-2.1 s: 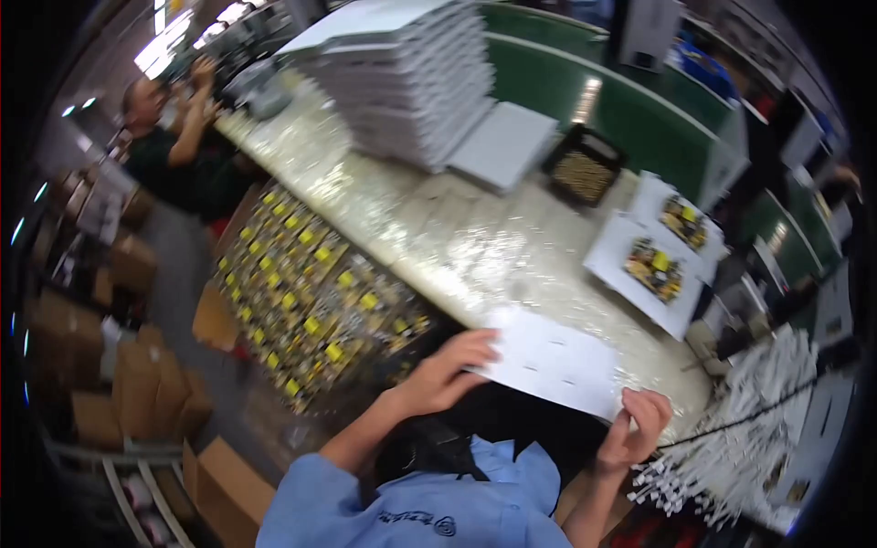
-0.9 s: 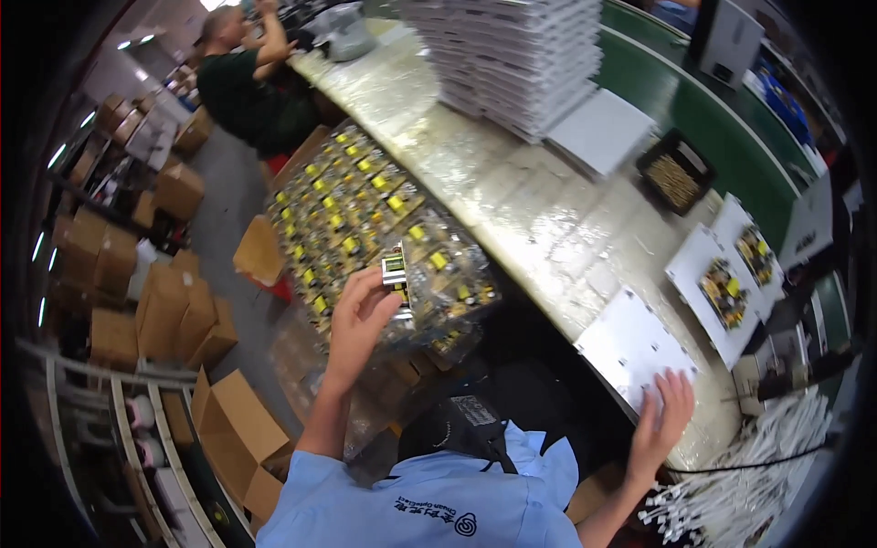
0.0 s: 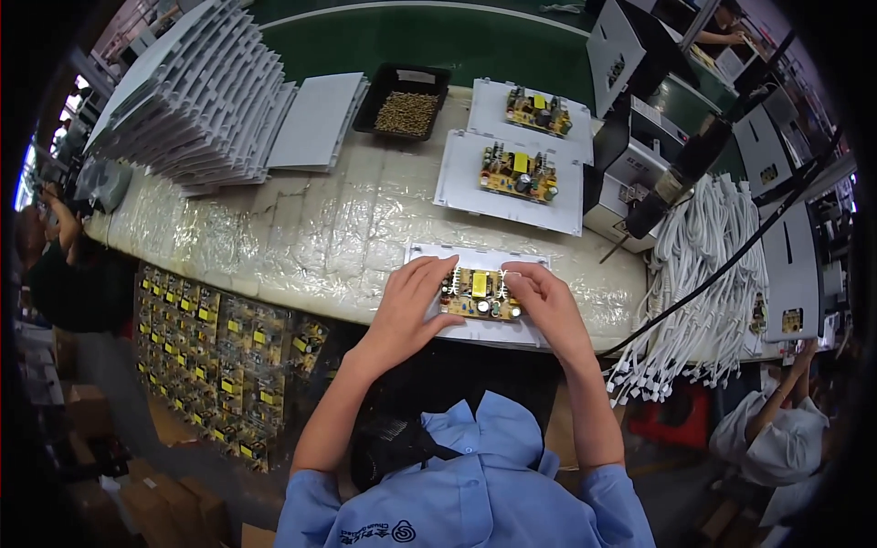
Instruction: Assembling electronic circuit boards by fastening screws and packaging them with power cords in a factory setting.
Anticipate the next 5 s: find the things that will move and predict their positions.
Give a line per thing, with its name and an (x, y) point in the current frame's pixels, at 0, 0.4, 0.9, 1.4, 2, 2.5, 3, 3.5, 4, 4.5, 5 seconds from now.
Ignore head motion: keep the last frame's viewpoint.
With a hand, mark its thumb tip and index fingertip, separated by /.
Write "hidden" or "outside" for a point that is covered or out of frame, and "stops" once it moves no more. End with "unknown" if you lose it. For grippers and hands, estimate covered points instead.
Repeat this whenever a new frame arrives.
white plastic mounting panel: (477, 295) (477, 295) (477, 295) (477, 295) (477, 295) (477, 295) (477, 295) (477, 295) (477, 295) (540, 296) (538, 305)
yellow circuit board: (480, 293) (480, 290) (502, 284) (514, 275) (512, 273) (513, 271) (529, 275) (534, 273) (523, 271) (542, 297) (543, 304)
black electric screwdriver: (678, 178) (678, 178) (748, 214) (743, 212) (669, 238) (650, 263) (759, 220) (676, 254) (627, 254) (755, 231) (701, 240)
left hand: (458, 324)/(455, 260) (457, 317)/(452, 261) (470, 311)/(470, 255) (484, 299)/(483, 241) (487, 302)/(488, 244) (488, 299)/(490, 244) (500, 301)/(506, 246) (511, 299)/(519, 243) (509, 298)/(519, 244) (513, 318)/(524, 264) (511, 328)/(523, 281)
right hand: (511, 279)/(502, 274) (694, 186)/(730, 176) (736, 174)/(734, 177) (731, 170)/(731, 175) (624, 210)/(630, 196) (549, 274)/(581, 244) (750, 172)/(755, 171) (650, 222)/(655, 205) (539, 251)/(572, 231) (739, 180)/(748, 176) (677, 207)/(681, 201)

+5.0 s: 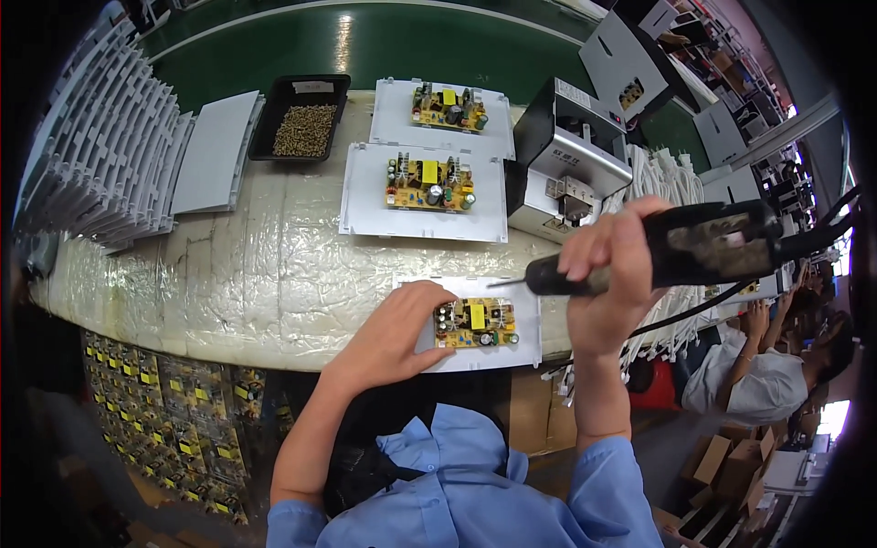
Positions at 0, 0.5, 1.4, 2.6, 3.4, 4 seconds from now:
black electric screwdriver: (651, 252) (610, 291) (610, 166) stops
bundled white power cord: hidden hidden hidden (433, 335) (252, 261) (345, 390)
left hand: (447, 349)/(450, 299) (447, 353)/(455, 302) (430, 348)/(433, 295) (485, 407)/(485, 316) (198, 268)/(220, 223) (332, 445)/(418, 359)
right hand: (620, 214)/(623, 204) (512, 297)/(550, 265) (601, 189)/(642, 159) (497, 384)/(468, 373) (483, 397)/(484, 383) (532, 287)/(533, 276)

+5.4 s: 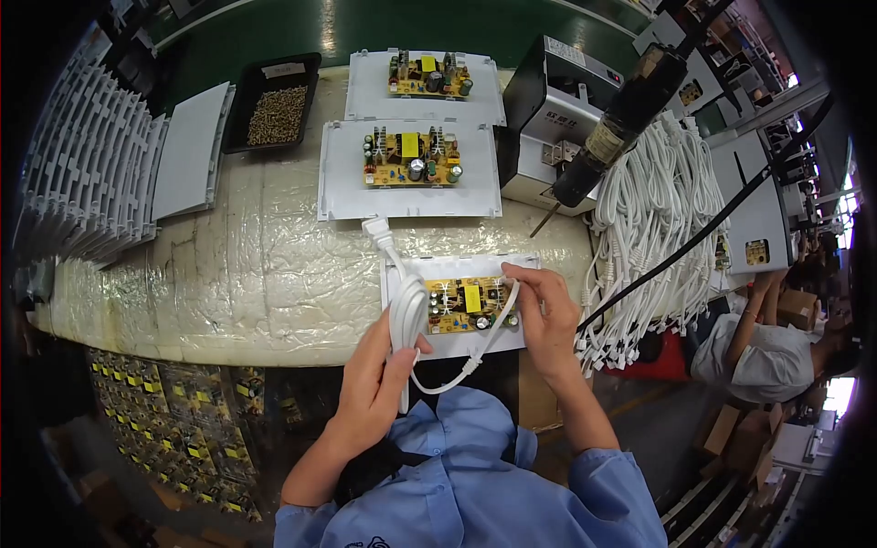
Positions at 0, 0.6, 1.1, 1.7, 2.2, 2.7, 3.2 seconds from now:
white plastic mounting panel: (463, 304) (463, 304) (440, 327) (728, 327) hidden hidden hidden
yellow circuit board: (471, 304) (471, 304) (454, 329) (737, 337) hidden hidden hidden
bundled white power cord: (408, 315) (407, 306) (440, 329) (746, 377) hidden hidden hidden
left hand: (408, 353)/(411, 307) (402, 335)/(399, 294) (395, 353)/(420, 320) (330, 378)/(328, 342) (183, 407)/(178, 409) (210, 456)/(188, 445) (203, 448)/(190, 443)
right hand: (524, 286)/(514, 273) (522, 287)/(515, 274) (495, 330)/(496, 322) (753, 383)/(752, 382) unknown

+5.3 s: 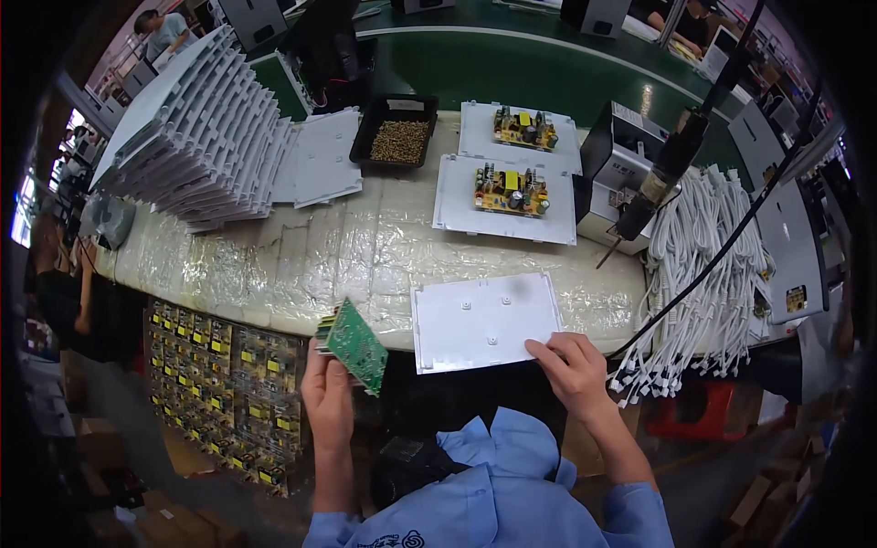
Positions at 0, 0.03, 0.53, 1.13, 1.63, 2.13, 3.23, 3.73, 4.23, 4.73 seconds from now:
black electric screwdriver: (662, 175) (662, 175) (662, 175) (662, 175) (662, 175) (662, 175) (662, 175) (662, 175) (664, 175) (742, 189)
white plastic mounting panel: (486, 322) (487, 322) (513, 304) (488, 326) (494, 305) (531, 297) stops
yellow circuit board: (354, 345) (359, 344) (371, 339) (380, 335) (436, 325) (480, 313) (514, 296) (511, 300) (519, 300) (528, 299)
left hand: (331, 358)/(336, 334) (339, 354)/(344, 331) (353, 354)/(350, 321) (355, 339)/(380, 316) (409, 324)/(430, 307) (464, 320)/(472, 306) (488, 314)/(496, 264) (487, 329)/(492, 268) unknown
right hand: (549, 358)/(536, 347) (548, 358)/(536, 346) (492, 353)/(514, 307) (540, 396)/(494, 378) (556, 328)/(532, 300) (515, 352)/(524, 319) (551, 283)/(547, 281) (546, 287)/(547, 276) (659, 155)/(655, 154) (732, 147)/(734, 148)

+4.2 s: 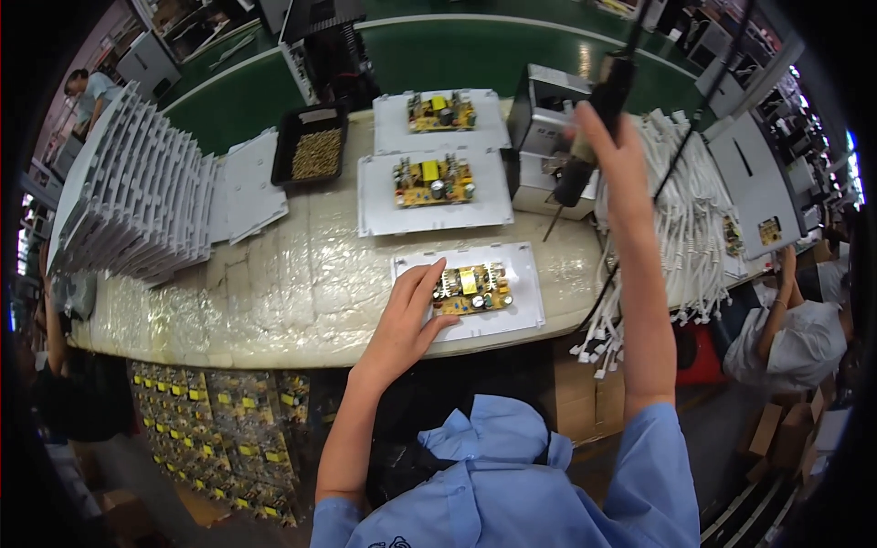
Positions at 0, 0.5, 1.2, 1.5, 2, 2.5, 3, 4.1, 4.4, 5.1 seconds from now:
black electric screwdriver: (593, 130) (684, 130) (634, 228) (613, 234) (593, 259) (667, 137) (595, 247) (666, 135) (644, 185) (580, 233)
white plastic mounting panel: (467, 293) (467, 293) (467, 293) (467, 293) (467, 293) (467, 293) (467, 293) (478, 297) (479, 308) (473, 304)
yellow circuit board: (463, 291) (472, 289) (473, 288) (474, 289) (471, 289) (484, 285) (482, 283) (490, 295) (493, 308) (493, 312)
right hand: (584, 110)/(581, 109) (665, 84)/(669, 86) (601, 199)/(605, 180) (564, 216)/(576, 196) (489, 311)/(509, 274) (642, 98)/(648, 100) (558, 220)/(563, 201) (637, 95)/(644, 96) (616, 146)/(624, 152) (547, 230)/(567, 205)

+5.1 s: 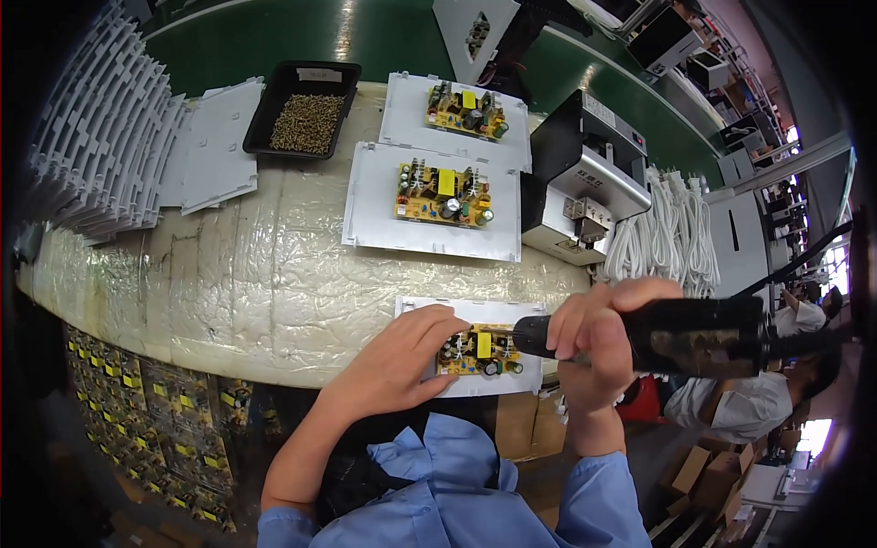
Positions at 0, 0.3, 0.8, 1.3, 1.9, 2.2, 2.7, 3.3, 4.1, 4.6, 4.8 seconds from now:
black electric screwdriver: (641, 337) (636, 348) (623, 337) (643, 199) stops
white plastic mounting panel: (469, 348) (469, 348) (469, 348) (489, 352) (487, 353) (485, 352) (486, 349) (490, 353) (477, 353) stops
yellow circuit board: (480, 351) (476, 350) (471, 348) (471, 342) (466, 342) (464, 338) (462, 338) (470, 339) (480, 345) stops
bundled white power cord: hidden hidden hidden hidden hidden (679, 277) (679, 295) (761, 317) (627, 344) (620, 353) (614, 361)
right hand: (601, 316)/(623, 289) (575, 338)/(611, 318) (506, 358)/(539, 359) (606, 186)/(621, 180) (662, 304)/(669, 306) (682, 299)/(668, 290) (651, 353)/(635, 339) (734, 370)/(734, 355) (524, 330)/(522, 317) (517, 332)/(522, 320) (514, 338)/(514, 326)

